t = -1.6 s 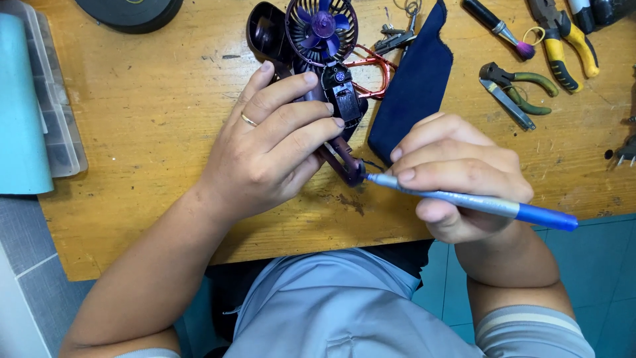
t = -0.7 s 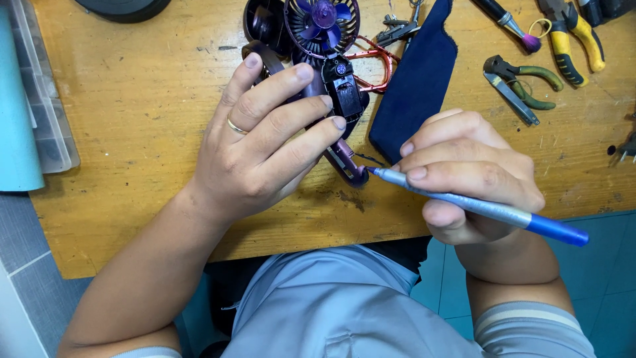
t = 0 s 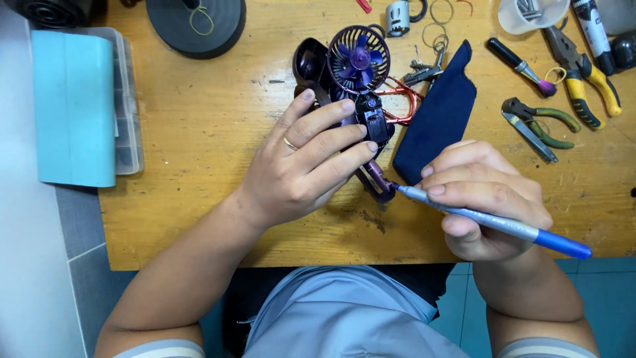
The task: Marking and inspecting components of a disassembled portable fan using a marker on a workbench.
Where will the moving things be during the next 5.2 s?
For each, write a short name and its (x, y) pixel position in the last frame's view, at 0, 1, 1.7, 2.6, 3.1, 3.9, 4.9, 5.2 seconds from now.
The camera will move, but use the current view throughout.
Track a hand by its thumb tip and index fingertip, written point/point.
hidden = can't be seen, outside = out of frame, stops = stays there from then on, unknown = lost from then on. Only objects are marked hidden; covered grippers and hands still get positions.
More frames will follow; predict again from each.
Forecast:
right hand: (450, 227)/(431, 196) (446, 226)/(425, 196) (435, 235)/(417, 205) (447, 233)/(425, 199) (453, 231)/(436, 198) (450, 230)/(429, 195) (448, 229)/(430, 198) (451, 227)/(433, 194)

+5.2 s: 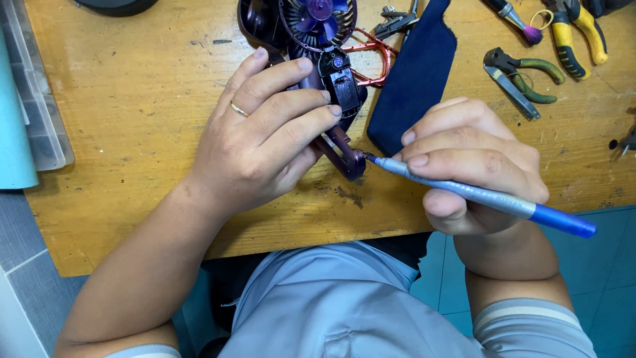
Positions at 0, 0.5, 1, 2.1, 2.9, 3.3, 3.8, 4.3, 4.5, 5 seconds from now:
blue and silver marker: (483, 196) (405, 161) (433, 198) (463, 90) (520, 88) (506, 98) (490, 131) (471, 171) (477, 169) (416, 172)
dark purple fan housing half with round grille: (311, 118) (309, 128) (329, 105) (339, 112) (318, 82) (317, 85) (316, 81) (334, 102) (332, 97) (328, 103)
left hand: (319, 122)/(333, 113) (327, 138)/(336, 110) (274, 118)/(237, 8) (246, 114)/(270, 46) (220, 55)/(325, 95) (221, 60)/(333, 97) (227, 69)/(339, 100) (278, 110)/(346, 116) (278, 105)/(342, 111) (291, 126)/(336, 105)
right hand: (432, 206)/(411, 167) (348, 176)/(378, 157) (368, 177)/(401, 214) (424, 102)/(436, 57) (483, 87)/(516, 46) (462, 93)/(495, 70) (458, 125)/(462, 79) (421, 163)/(430, 141) (430, 160)/(438, 135) (378, 160)/(388, 140)

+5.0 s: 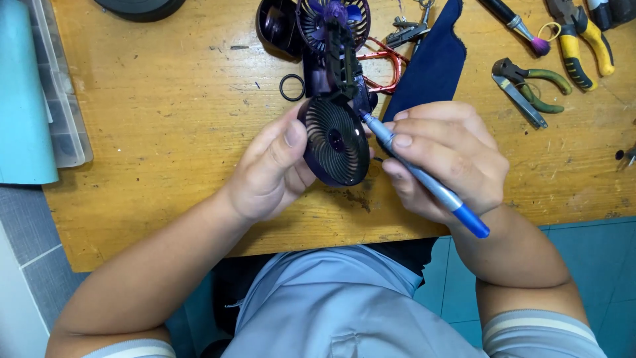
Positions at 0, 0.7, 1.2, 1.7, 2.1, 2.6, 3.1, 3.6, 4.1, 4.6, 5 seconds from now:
blue and silver marker: (424, 175) (428, 178) (421, 179) (437, 176) (433, 178) (425, 179) (419, 182) (426, 181) (417, 185) (426, 185) (420, 186)
dark purple fan housing half with round grille: (339, 107) (345, 117) (351, 120) stops
left hand: (303, 128)/(346, 109) (344, 174)/(342, 111) (358, 195)/(346, 119) (361, 196)/(347, 115) (364, 198)/(347, 117) (361, 194)/(347, 116) (351, 192)/(347, 124) (352, 190)/(347, 123) (360, 201)/(345, 124) stops
right hand: (387, 163)/(397, 144) (390, 169)/(397, 145) (381, 169)/(386, 145) (397, 160)/(404, 138) (391, 164)/(398, 142) (387, 164)/(392, 140) (379, 173)/(384, 149) (386, 165)/(391, 143) (376, 176)/(380, 152) (387, 170)/(393, 147) (380, 175)/(386, 149)

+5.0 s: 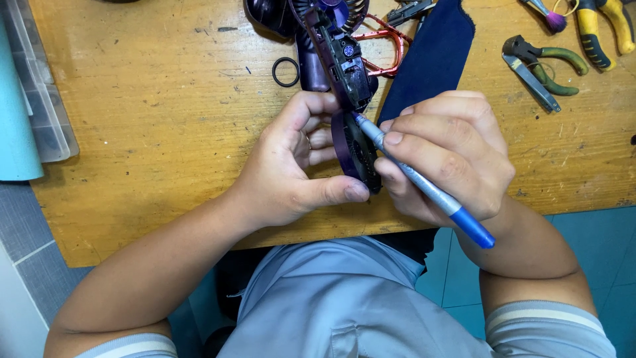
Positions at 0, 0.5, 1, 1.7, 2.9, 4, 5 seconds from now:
blue and silver marker: (423, 180) (415, 182) (472, 175) (446, 165) (435, 170) (448, 169) (447, 172)
dark purple fan housing half with round grille: (349, 112) (349, 113) (349, 110) (338, 105) (344, 109) stops
left hand: (359, 196)/(342, 112) (362, 197)/(343, 112) (344, 177)/(346, 104) (261, 85)/(351, 115) (273, 96)/(362, 118) (293, 125)/(368, 125) (270, 102)/(364, 121)
right hand: (380, 168)/(387, 140) (373, 173)/(377, 143) (423, 160)/(434, 135) (392, 160)/(399, 134) (383, 158)/(393, 135) (397, 151)/(407, 132) (398, 156)/(406, 134)

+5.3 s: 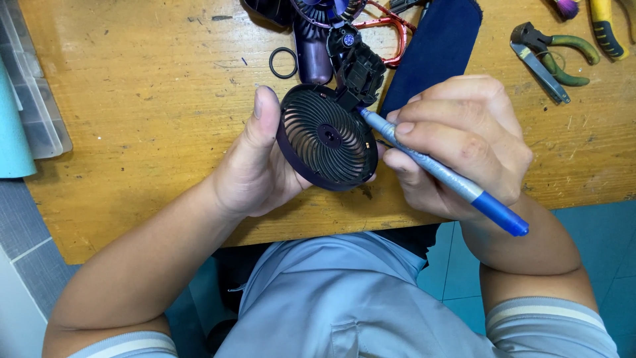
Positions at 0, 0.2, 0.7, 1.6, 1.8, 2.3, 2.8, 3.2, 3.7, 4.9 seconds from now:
blue and silver marker: (443, 171) (444, 172) (438, 172) (446, 174) (457, 175) (445, 173) (445, 173) (437, 172) (438, 171) (442, 169)
left hand: (265, 95)/(363, 120) (271, 99)/(362, 119) (282, 113)/(360, 131) (283, 111)/(360, 125) (285, 116)/(359, 123) (299, 135)/(358, 107) (300, 143)/(361, 106) (303, 140)/(360, 110) (305, 144)/(357, 110) (307, 147)/(358, 112)
right hand: (390, 155)/(400, 133) (390, 158)/(400, 132) (384, 158)/(393, 135) (395, 158)/(405, 136) (404, 161)/(416, 136) (394, 157)/(405, 132) (392, 157)/(405, 133) (385, 159)/(396, 135) (385, 157)/(396, 132) (392, 157)/(402, 131)

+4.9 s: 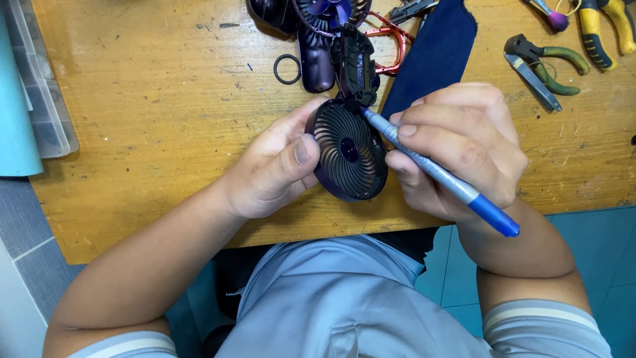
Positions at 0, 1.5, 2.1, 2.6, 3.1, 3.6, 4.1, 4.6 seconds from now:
right hand: (392, 159)/(402, 135) (378, 160)/(390, 136) (389, 159)/(399, 134) (383, 159)/(393, 134) (380, 160)/(392, 135) (381, 161)/(393, 136) stops

